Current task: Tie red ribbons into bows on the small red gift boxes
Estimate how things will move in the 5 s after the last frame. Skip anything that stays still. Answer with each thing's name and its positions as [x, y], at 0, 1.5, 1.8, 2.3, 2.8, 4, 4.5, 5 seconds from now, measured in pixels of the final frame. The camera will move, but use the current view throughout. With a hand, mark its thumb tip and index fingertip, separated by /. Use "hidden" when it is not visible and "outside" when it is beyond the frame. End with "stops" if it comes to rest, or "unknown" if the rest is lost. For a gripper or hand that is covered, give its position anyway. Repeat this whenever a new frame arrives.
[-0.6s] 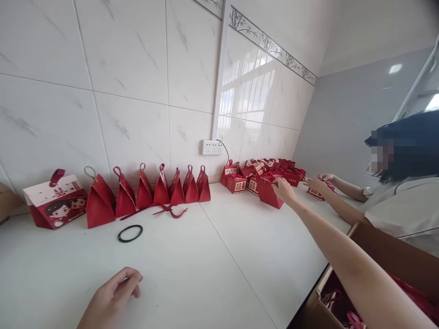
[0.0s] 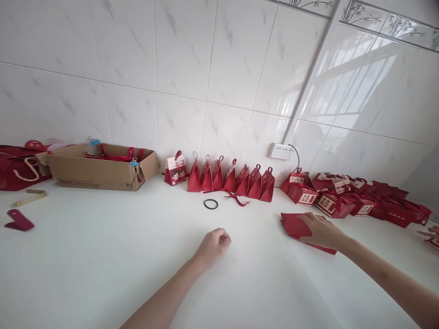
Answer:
red window gift box with gold handle: [305, 230] [237, 224] [253, 282] [271, 298] outside [249, 262] stops
red window gift box with red handle: hidden hidden [298, 237] [308, 235] stops
left hand: [230, 240]/[229, 246] [220, 188]/[229, 198] [231, 209]/[241, 217] [246, 230]/[252, 231] [311, 261]/[323, 276] [252, 234]/[252, 239] stops

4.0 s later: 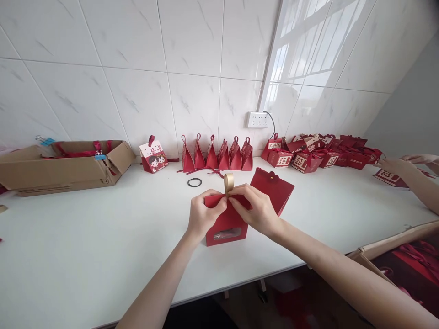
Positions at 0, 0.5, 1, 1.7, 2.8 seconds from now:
red window gift box with gold handle: [226, 222] [226, 222] [227, 220] [227, 220] [304, 277]
left hand: [224, 198]/[225, 202] [224, 199]/[225, 200] [225, 198]/[224, 201] [223, 195]/[223, 196] [301, 328]/[296, 304]
right hand: [232, 197]/[229, 197] [234, 197]/[227, 196] [236, 194]/[230, 184] [233, 194]/[230, 192] [333, 251]/[290, 240]

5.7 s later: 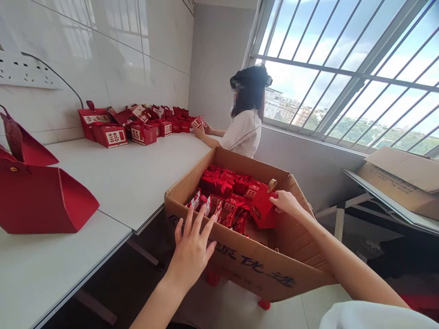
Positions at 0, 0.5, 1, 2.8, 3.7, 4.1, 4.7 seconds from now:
red window gift box with gold handle: [265, 207] [255, 229] hidden hidden hidden hidden hidden
red window gift box with red handle: [43, 196] [43, 196] [43, 196] [145, 281] [96, 328] outside [92, 323]
left hand: [206, 239]/[217, 217] [202, 238]/[215, 217] [199, 257]/[203, 233] outside/[90, 294] outside outside unknown
right hand: [271, 199]/[273, 202] [254, 214]/[251, 216] [171, 185]/[180, 188] [47, 233]/[41, 246] outside/[25, 290] unknown

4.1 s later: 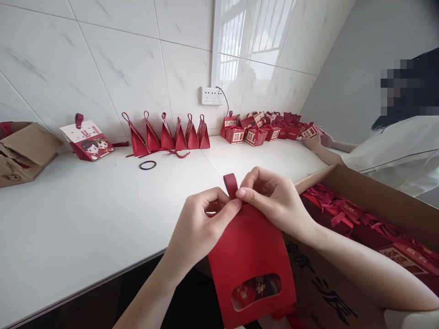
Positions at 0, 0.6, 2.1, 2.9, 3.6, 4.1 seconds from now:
red window gift box with red handle: [248, 260] [242, 245] [251, 260] [247, 251] [238, 247] [240, 252]
left hand: [240, 199]/[231, 218] [229, 192]/[227, 212] [234, 209]/[238, 216] [225, 193]/[231, 203] [239, 198]/[236, 205] [229, 194]/[230, 210]
right hand: [235, 190]/[245, 196] [246, 202]/[233, 206] [241, 208]/[250, 221] [239, 189]/[243, 202] [237, 180]/[240, 196] [243, 197]/[235, 200]

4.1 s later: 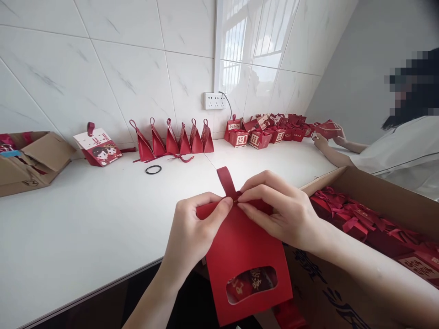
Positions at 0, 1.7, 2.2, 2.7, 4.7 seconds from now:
red window gift box with red handle: [246, 259] [248, 204] [321, 210] [382, 216] hidden
left hand: [233, 199]/[234, 215] [206, 225]/[224, 199] [281, 259]/[281, 226] [298, 224]/[311, 203] [219, 202]/[222, 196]

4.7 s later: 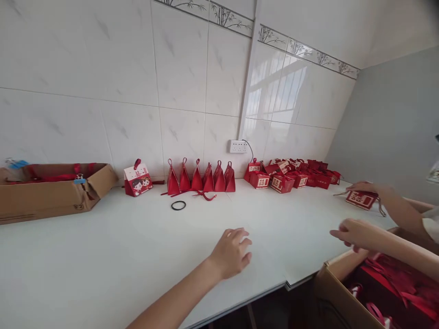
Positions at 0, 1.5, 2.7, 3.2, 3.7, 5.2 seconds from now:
cartoon couple gift box: [138, 180] [136, 168] [186, 232] [187, 239] [188, 244] [199, 212]
left hand: [250, 255]/[253, 247] [124, 164]/[122, 165] [198, 217]/[195, 222] [202, 221]/[202, 218] [199, 218]/[198, 221] [189, 227]/[197, 215]
right hand: [311, 224]/[324, 232] [244, 198]/[245, 198] [197, 215]/[197, 212] unknown

